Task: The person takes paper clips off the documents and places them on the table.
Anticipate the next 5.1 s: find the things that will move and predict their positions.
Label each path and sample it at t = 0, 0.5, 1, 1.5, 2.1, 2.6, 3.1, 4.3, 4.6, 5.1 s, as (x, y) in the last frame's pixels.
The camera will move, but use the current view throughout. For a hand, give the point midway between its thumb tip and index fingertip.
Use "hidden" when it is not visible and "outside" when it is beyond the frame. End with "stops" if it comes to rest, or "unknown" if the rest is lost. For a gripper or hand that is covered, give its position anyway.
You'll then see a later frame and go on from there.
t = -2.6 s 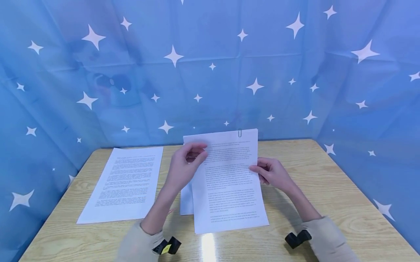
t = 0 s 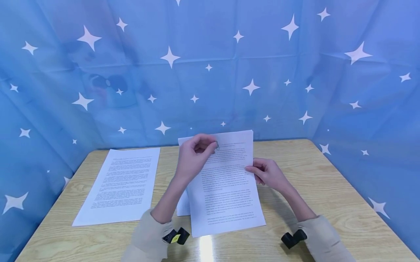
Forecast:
green paper clip: (217, 146) (193, 156) (178, 172) (167, 188) (162, 205) (156, 214) stops
stack of printed white pages: (222, 183) (223, 182) (222, 181) (222, 182) (222, 181) (222, 181) (222, 181) (222, 180) (224, 178) (230, 171)
left hand: (222, 143) (197, 152) (182, 168) (173, 184) (166, 204) (162, 211) (161, 209) (193, 181) (196, 181) (203, 177)
right hand: (252, 170) (252, 169) (252, 169) (252, 169) (251, 169) (251, 169) (252, 169) (252, 166) (255, 165) (263, 160)

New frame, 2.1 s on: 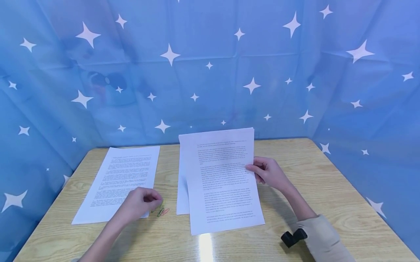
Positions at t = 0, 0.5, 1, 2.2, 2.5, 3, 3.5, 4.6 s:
green paper clip: (161, 204) (156, 213) stops
stack of printed white pages: (222, 180) (222, 180) (222, 180) (223, 179) (224, 177) (230, 170) (240, 166) (280, 159)
left hand: (166, 203) (162, 210) (161, 208) (193, 180) (196, 180) (203, 176) (214, 171) (253, 174)
right hand: (252, 168) (252, 168) (252, 168) (253, 165) (255, 164) (263, 159) (275, 160) (309, 156)

